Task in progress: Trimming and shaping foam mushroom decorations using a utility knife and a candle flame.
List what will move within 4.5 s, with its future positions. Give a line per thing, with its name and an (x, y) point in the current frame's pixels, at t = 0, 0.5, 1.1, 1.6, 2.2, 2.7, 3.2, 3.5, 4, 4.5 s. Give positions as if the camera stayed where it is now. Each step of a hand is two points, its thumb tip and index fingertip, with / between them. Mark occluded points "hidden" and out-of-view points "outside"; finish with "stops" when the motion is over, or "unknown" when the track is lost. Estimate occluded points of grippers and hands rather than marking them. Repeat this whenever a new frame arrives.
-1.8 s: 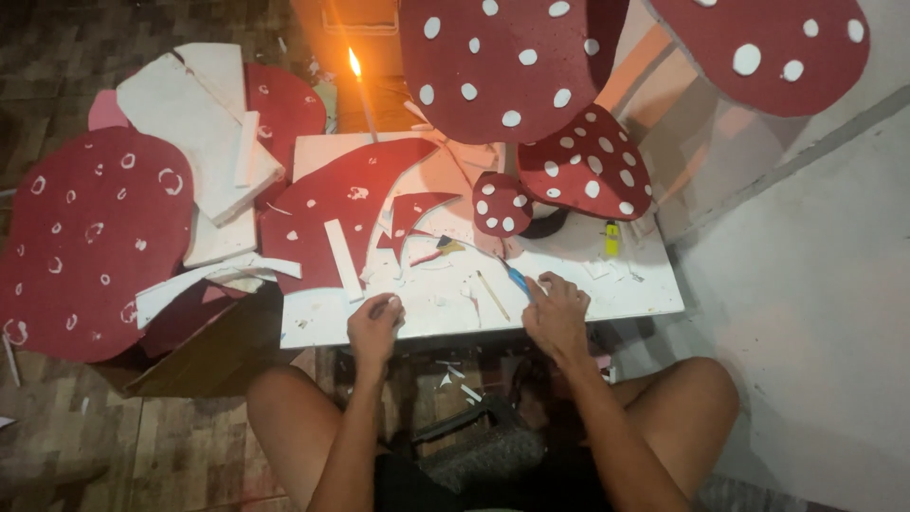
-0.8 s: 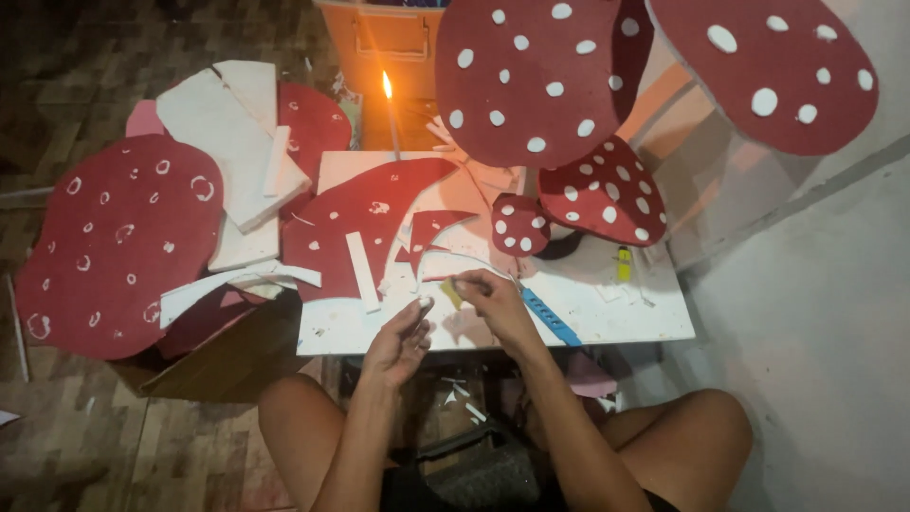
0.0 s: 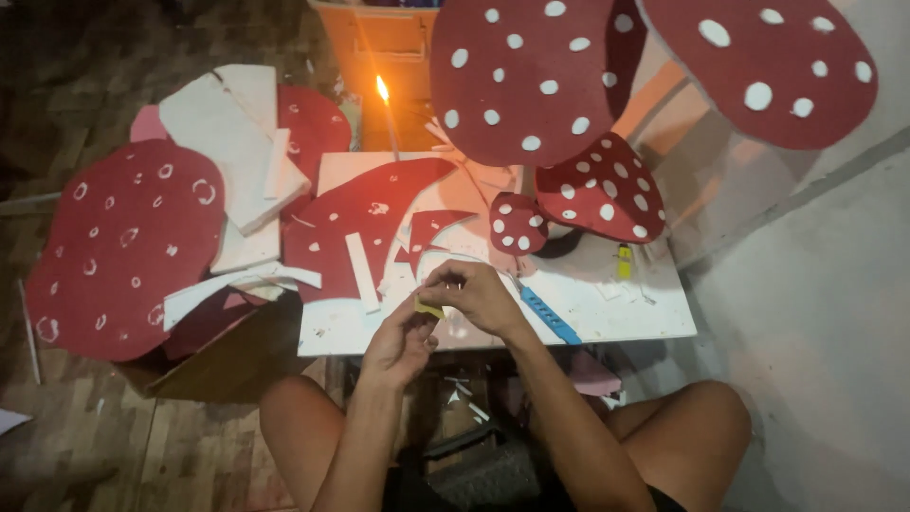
yellow and black sandpaper scrap: (429, 307) (452, 307) (465, 288) (451, 320) (447, 310) (453, 312) (465, 298) (446, 302) stops
small white foam dot: (419, 296) (440, 294) (434, 294) (440, 306) (435, 296) (435, 302) (438, 295) (427, 291) (432, 288) (434, 287)
left hand: (421, 293)/(426, 287) (434, 295)/(439, 292) (425, 294)/(431, 285) (437, 305)/(442, 297) (429, 297)/(436, 290) (435, 301)/(441, 295) (431, 300)/(428, 285) (434, 301)/(431, 283) (429, 288)/(434, 278) (425, 292)/(433, 290)
right hand: (417, 299)/(422, 283) (441, 306)/(442, 293) (459, 286)/(458, 277) (443, 312)/(439, 298) (445, 306)/(442, 294) (443, 305)/(442, 295) (447, 295)/(448, 283) (432, 293)/(437, 282) (438, 289)/(441, 279) (446, 294)/(447, 281)

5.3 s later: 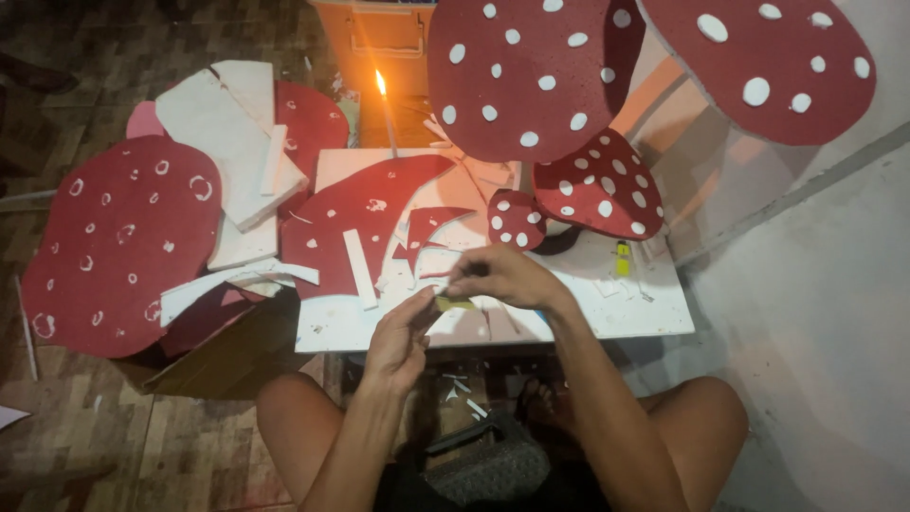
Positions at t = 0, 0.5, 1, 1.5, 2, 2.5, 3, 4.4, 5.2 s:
blue utility knife: hidden (549, 314) (549, 314) (549, 314) (549, 314) (537, 298) (517, 337) (449, 343) (455, 340)
yellow and black sandpaper scrap: (454, 303) (459, 292) (436, 296) (456, 282) (452, 273) stops
small white foam dot: (437, 289) (431, 288) (423, 281) (391, 278) (400, 296) (408, 302) (406, 306) (415, 315) (413, 316)
left hand: (429, 293)/(434, 285) (419, 292)/(425, 286) (428, 293)/(411, 264) (383, 286)/(384, 270) (394, 305)/(395, 290) (404, 307)/(402, 298) (403, 307)/(410, 297) (414, 315)/(410, 312) (412, 318)/(409, 314)
right hand: (448, 296)/(447, 285) (452, 289)/(454, 277) (432, 285)/(434, 274) (458, 271)/(461, 273) (496, 302)/(512, 292) (541, 312)/(551, 304) (504, 349)/(511, 341) (440, 369)/(441, 337) (446, 331)/(444, 336)

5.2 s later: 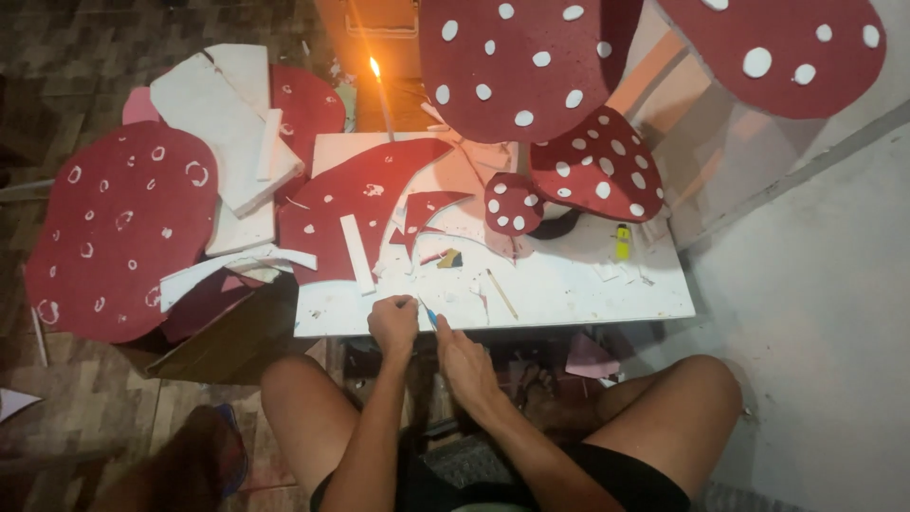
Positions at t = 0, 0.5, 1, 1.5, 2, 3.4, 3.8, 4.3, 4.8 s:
blue utility knife: (432, 317) (431, 317) (433, 320) (436, 317) (428, 316) (431, 319) (428, 315) (489, 300) (579, 296)
small white foam dot: (412, 302) (414, 302) (414, 301) (415, 301) (414, 300) (413, 301) (413, 302) (391, 284) (407, 298)
left hand: (412, 304)/(408, 300) (411, 302)/(408, 298) (412, 302)/(409, 298) (412, 303)/(410, 299) (413, 302)/(410, 298) (411, 303)/(408, 299) (411, 302)/(409, 297) (391, 288)/(394, 283) (428, 302)/(421, 306)
right hand: (442, 315)/(442, 321) (439, 325)/(439, 322) (439, 316)/(438, 340) (439, 340)/(442, 326) (433, 340)/(437, 321) (446, 352)/(438, 316) (441, 349)/(434, 315) (496, 319)/(496, 297) (499, 299)/(510, 300)

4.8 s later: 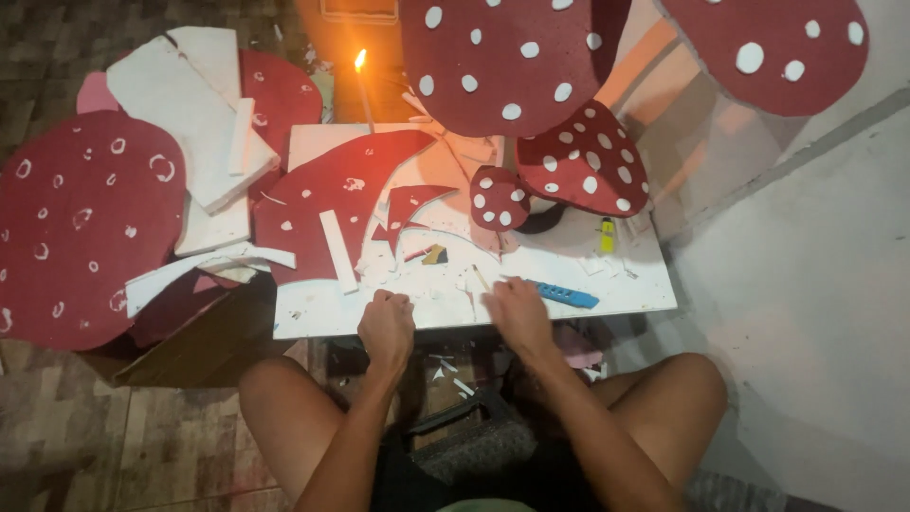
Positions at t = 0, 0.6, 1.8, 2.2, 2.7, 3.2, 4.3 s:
thin glue stick: (482, 280) (367, 139) (352, 67) (378, 171) (486, 275) (508, 296) (579, 271)
small white foam dot: (389, 298) (406, 313) (369, 297) (381, 279) (466, 294) (463, 289) (478, 219)
left hand: (412, 301)/(404, 306) (411, 310)/(416, 306) (375, 301)/(371, 294) (382, 283)/(384, 280) (466, 301)/(462, 288) (460, 296)/(459, 279) (478, 226)/(471, 218)
right hand: (484, 297)/(495, 297) (385, 151)/(380, 158) (375, 94)/(378, 105) (397, 185)/(395, 204) (469, 289)/(471, 285) (508, 286)/(507, 296) (577, 274)/(566, 279)

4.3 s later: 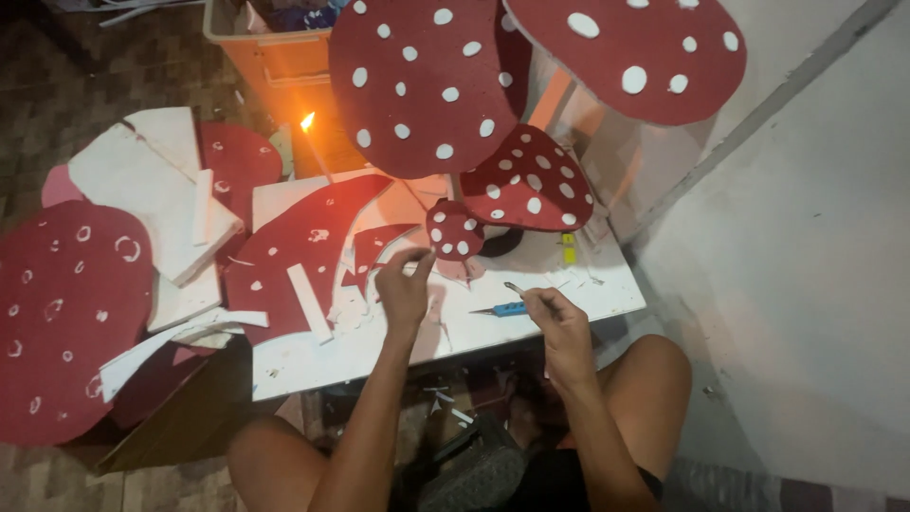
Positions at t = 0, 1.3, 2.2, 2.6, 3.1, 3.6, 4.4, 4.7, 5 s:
thin glue stick: (518, 290) (540, 301) (455, 312) (452, 309) (469, 303) (459, 308) (485, 357) (503, 361) (508, 356)
small white foam dot: hidden hidden (409, 307) (445, 322) (435, 311) (437, 311) (444, 213) (457, 208) (450, 209)
left hand: (435, 256)/(429, 250) (342, 279)/(350, 286) (408, 317)/(405, 310) (447, 326)/(443, 318) (435, 316)/(433, 304) (441, 310)/(439, 298) (445, 220)/(441, 211) (452, 207)/(460, 211) (449, 204)/(442, 197)
right hand: (527, 291)/(520, 296) (549, 305)/(542, 313) (463, 317)/(463, 315) (462, 316)/(452, 319) (481, 309)/(478, 306) (469, 310)/(466, 310) (498, 357)/(495, 357) (512, 362)/(510, 361) (518, 358)/(514, 355)

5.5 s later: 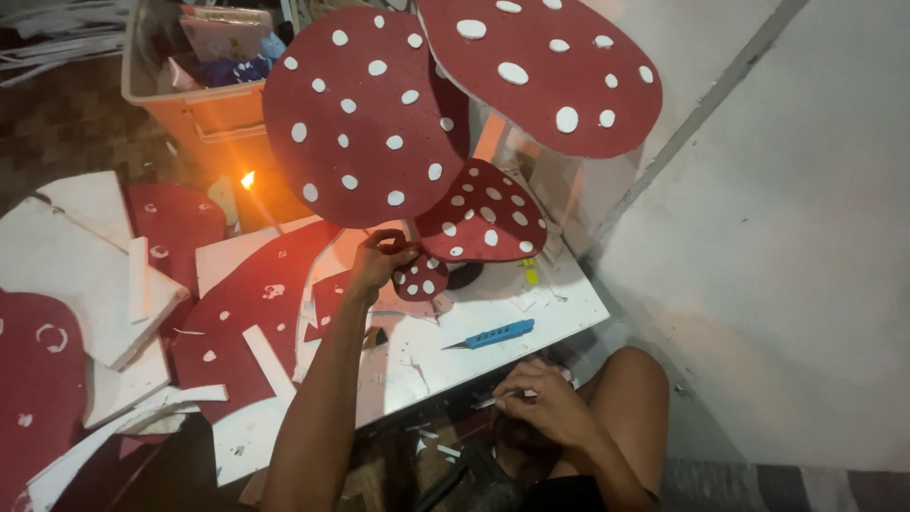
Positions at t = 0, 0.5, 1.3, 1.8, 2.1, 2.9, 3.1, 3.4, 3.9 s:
thin glue stick: (488, 401) (455, 389) (439, 381) (473, 350) (480, 350) (482, 370) (486, 357) (499, 334) (505, 313)
small white foam dot: hidden hidden hidden (449, 338) (457, 333) (437, 324) (429, 316) (438, 283) (434, 279)
left hand: (416, 251)/(403, 236) (345, 412)/(365, 433) (358, 394)/(356, 391) (446, 344)/(449, 338) (458, 345)/(457, 334) (437, 338)/(437, 328) (429, 325)/(431, 318) (445, 287)/(443, 284) (442, 291)/(439, 281)
right hand: (496, 403)/(493, 399) (466, 391)/(460, 409) (447, 386)/(449, 380) (485, 348)/(479, 343) (490, 352)/(489, 351) (492, 371)/(493, 372) (498, 354)/(496, 359) (506, 334)/(502, 334) (514, 312)/(501, 312)

